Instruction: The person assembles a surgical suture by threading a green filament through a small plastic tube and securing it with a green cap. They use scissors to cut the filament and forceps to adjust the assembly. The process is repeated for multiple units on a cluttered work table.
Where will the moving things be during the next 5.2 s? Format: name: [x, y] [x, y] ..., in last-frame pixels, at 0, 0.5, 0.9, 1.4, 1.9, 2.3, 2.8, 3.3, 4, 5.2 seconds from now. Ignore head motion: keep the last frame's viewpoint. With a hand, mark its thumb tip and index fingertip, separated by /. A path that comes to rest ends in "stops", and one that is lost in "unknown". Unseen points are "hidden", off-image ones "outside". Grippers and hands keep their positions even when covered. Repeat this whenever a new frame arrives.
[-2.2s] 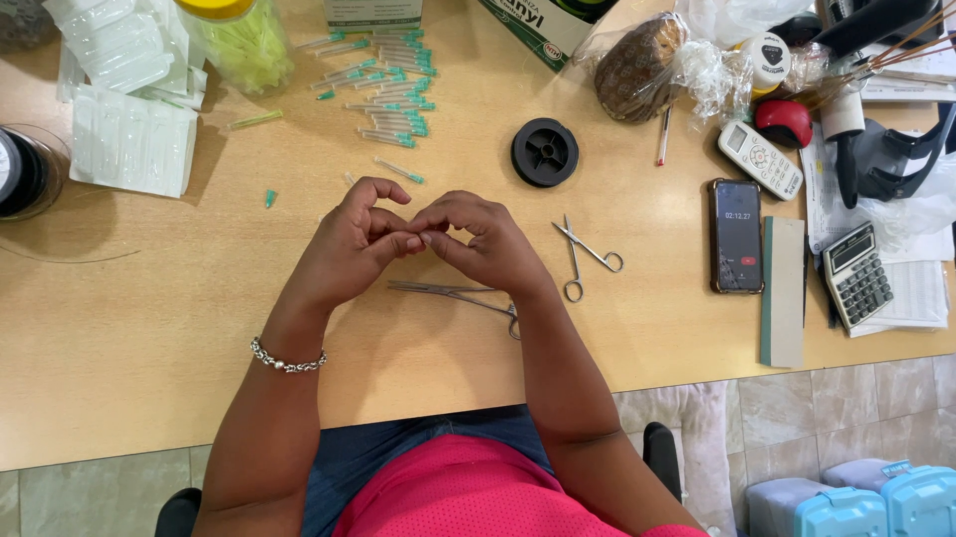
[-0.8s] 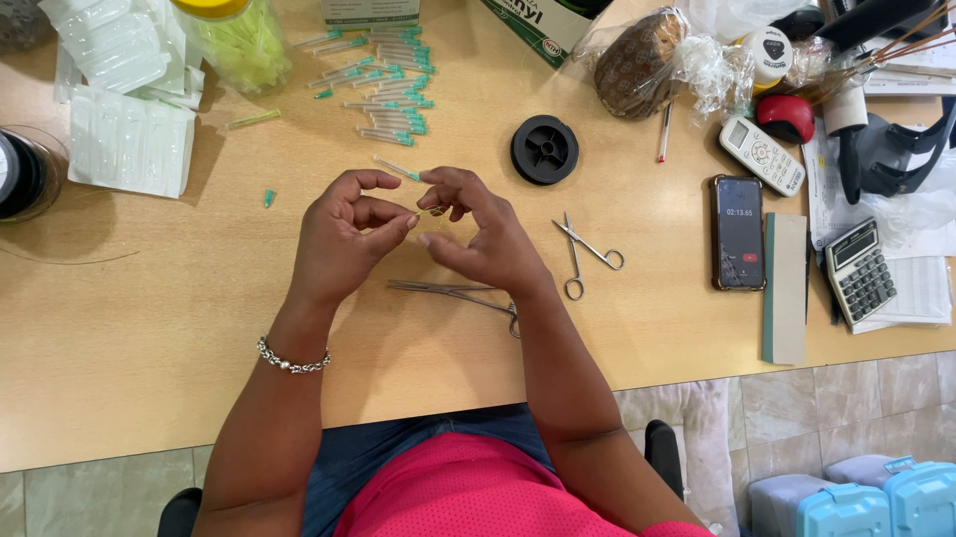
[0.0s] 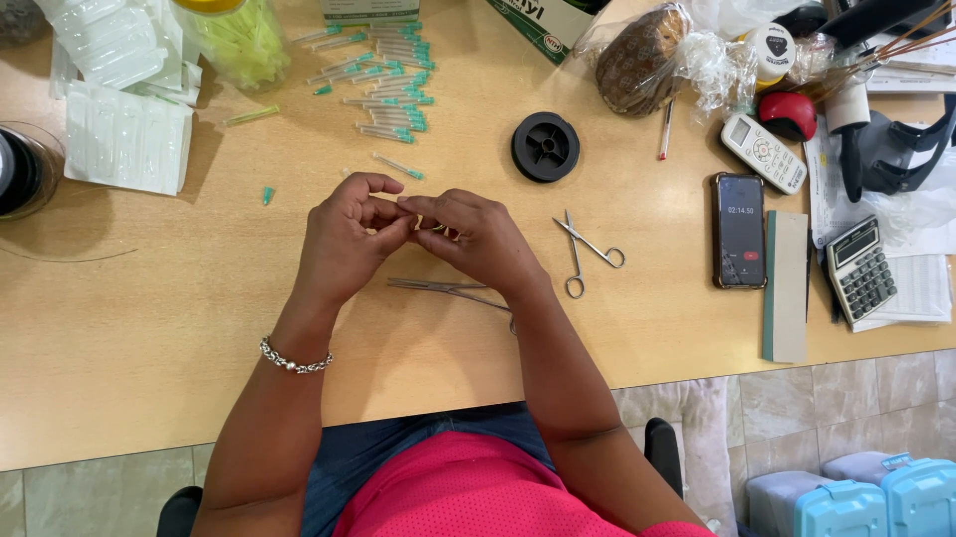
clear plastic needle cap: hidden hidden hidden hidden hidden [339, 214] [350, 209] [393, 219] [395, 219] [400, 222]
left hand: [412, 222]/[401, 195] [409, 225]/[394, 195] [412, 224]/[394, 202] [407, 237]/[395, 204] [401, 230]/[386, 202] [311, 207]/[301, 193] [350, 215]/[351, 204] [384, 221]/[398, 209] [391, 221]/[401, 215] [397, 222]/[407, 216]
right hand: [414, 233]/[403, 202] [411, 226]/[404, 210] [410, 235]/[399, 217] [412, 236]/[406, 225] [413, 224]/[408, 222] [417, 217]/[416, 215] [421, 211]/[422, 210] [425, 211]/[423, 210] [421, 213]/[419, 213] [418, 228]/[414, 214]

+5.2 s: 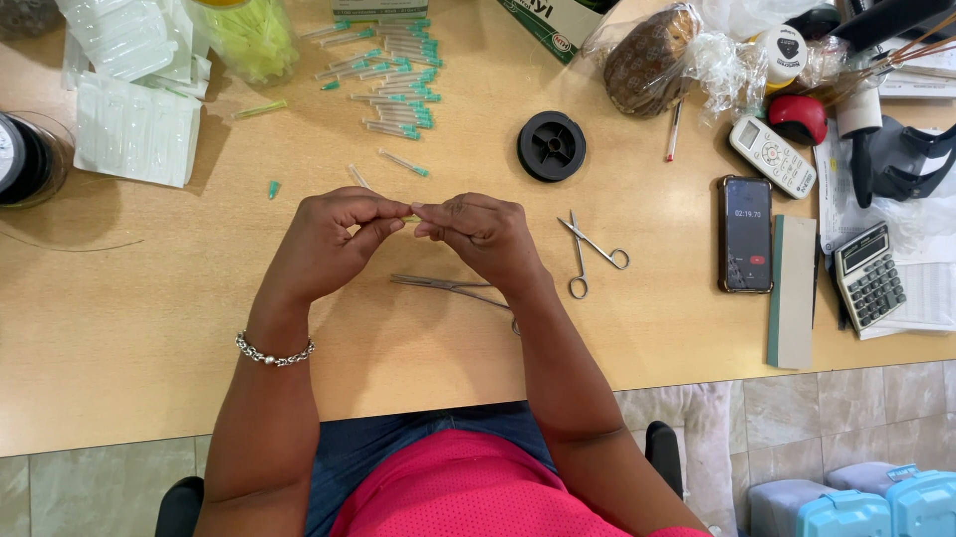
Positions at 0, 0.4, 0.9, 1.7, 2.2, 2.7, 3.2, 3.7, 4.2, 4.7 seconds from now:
left hand: [401, 219]/[411, 213] [402, 222]/[414, 216] [390, 209]/[412, 197] [416, 226]/[411, 224] [427, 226]/[425, 222] [412, 216]/[423, 223] [415, 219]/[424, 214] [416, 220]/[425, 212] [415, 222]/[424, 215] [409, 216]/[416, 205]
right hand: [422, 226]/[417, 211] [420, 230]/[420, 200] [425, 217]/[425, 186] [418, 231]/[418, 201] [420, 229]/[419, 215] [419, 224]/[419, 213] [425, 206]/[436, 192] [424, 206]/[433, 193] [422, 208]/[425, 202] [416, 206]/[419, 200]

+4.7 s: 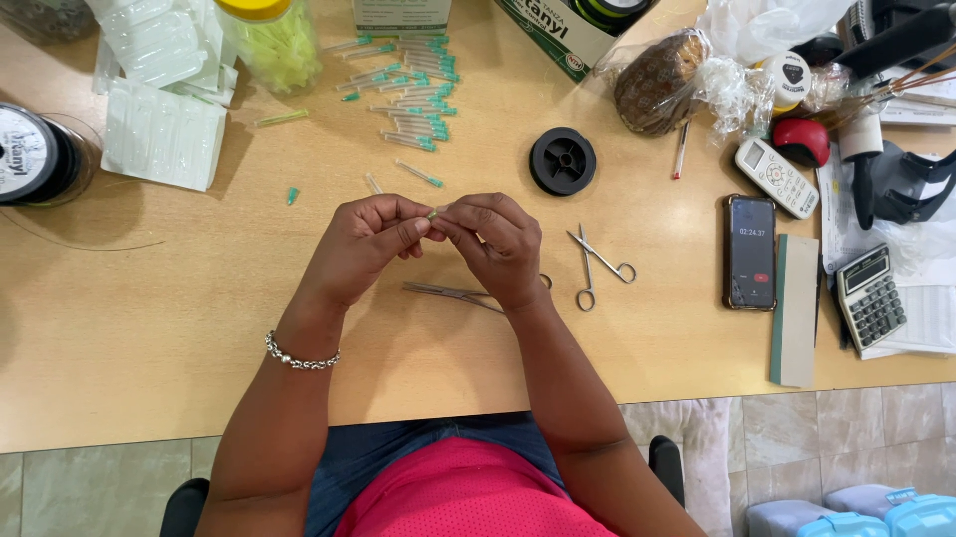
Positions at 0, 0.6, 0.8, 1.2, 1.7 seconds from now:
yellow-hub needle: [432, 215] [339, 164] [311, 149] stops
green-hub needle: hidden [392, 213] [392, 213] [430, 209] [462, 209]
clear plastic needle cap: [373, 185] [373, 185] [388, 193] [416, 209] hidden
left hand: [428, 223]/[435, 213] [328, 149]/[319, 138] [385, 204]/[382, 197] [422, 207]/[421, 210] [389, 191]/[390, 192]
right hand: [437, 214]/[440, 208] [427, 202]/[430, 185] [428, 203]/[429, 192] [430, 212]/[437, 210] [476, 203]/[471, 210]

